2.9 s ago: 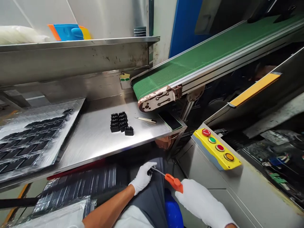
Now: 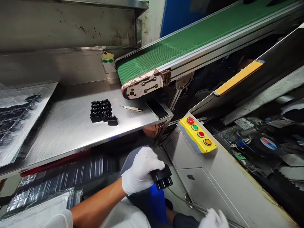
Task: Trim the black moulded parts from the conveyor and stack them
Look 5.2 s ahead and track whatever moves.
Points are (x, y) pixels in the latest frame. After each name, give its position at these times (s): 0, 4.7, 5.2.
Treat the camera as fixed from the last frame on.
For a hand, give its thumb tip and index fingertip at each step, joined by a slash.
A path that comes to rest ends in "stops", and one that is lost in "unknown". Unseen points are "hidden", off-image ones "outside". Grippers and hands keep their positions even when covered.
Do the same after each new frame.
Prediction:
black moulded part: (161, 177) (176, 160) (147, 150)
left hand: (161, 169)/(164, 169) (178, 170)/(180, 159) (145, 153)/(148, 149)

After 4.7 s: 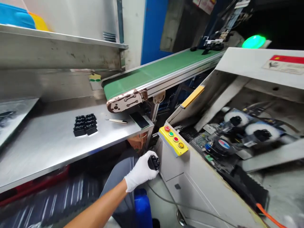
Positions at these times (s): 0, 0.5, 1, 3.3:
orange air blow gun: hidden (153, 175) (143, 168) hidden
black moulded part: (154, 163) (131, 160) (127, 161) (151, 168)
left hand: (156, 171)/(157, 161) (129, 163)/(132, 159) (124, 168)/(129, 162) (149, 168)/(154, 172)

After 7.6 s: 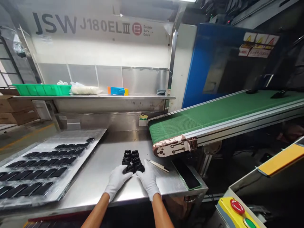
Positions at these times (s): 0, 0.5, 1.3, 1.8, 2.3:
black moulded part: (128, 169) (206, 209) outside stops
black moulded part: (140, 168) outside outside stops
left hand: (131, 172)/(130, 169) (206, 216)/(210, 216) outside/(266, 213) (170, 181)/(167, 190) (169, 171)/(162, 164)
right hand: (140, 171)/(143, 159) outside outside unknown

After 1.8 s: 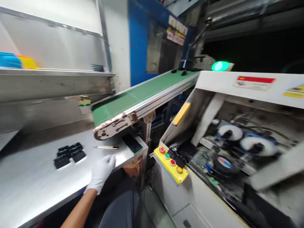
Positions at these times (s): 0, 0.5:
left hand: (113, 157)/(112, 166) (114, 149)/(108, 145)

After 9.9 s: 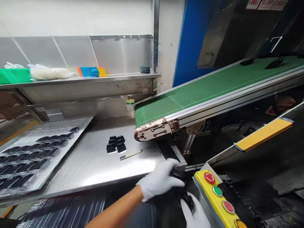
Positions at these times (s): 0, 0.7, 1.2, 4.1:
black moulded part: (245, 212) (245, 212) (256, 219) hidden
black moulded part: (178, 172) (142, 159) stops
left hand: (183, 181)/(181, 168) (138, 153)/(135, 156) (237, 206)/(250, 202) (219, 207)/(208, 195)

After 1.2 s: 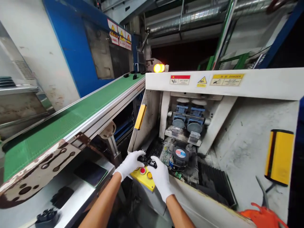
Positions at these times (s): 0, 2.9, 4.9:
orange air blow gun: (264, 219) hidden outside
black moulded part: (47, 218) (47, 218) outside
left hand: (143, 166)/(146, 157) (130, 179)/(126, 177) outside

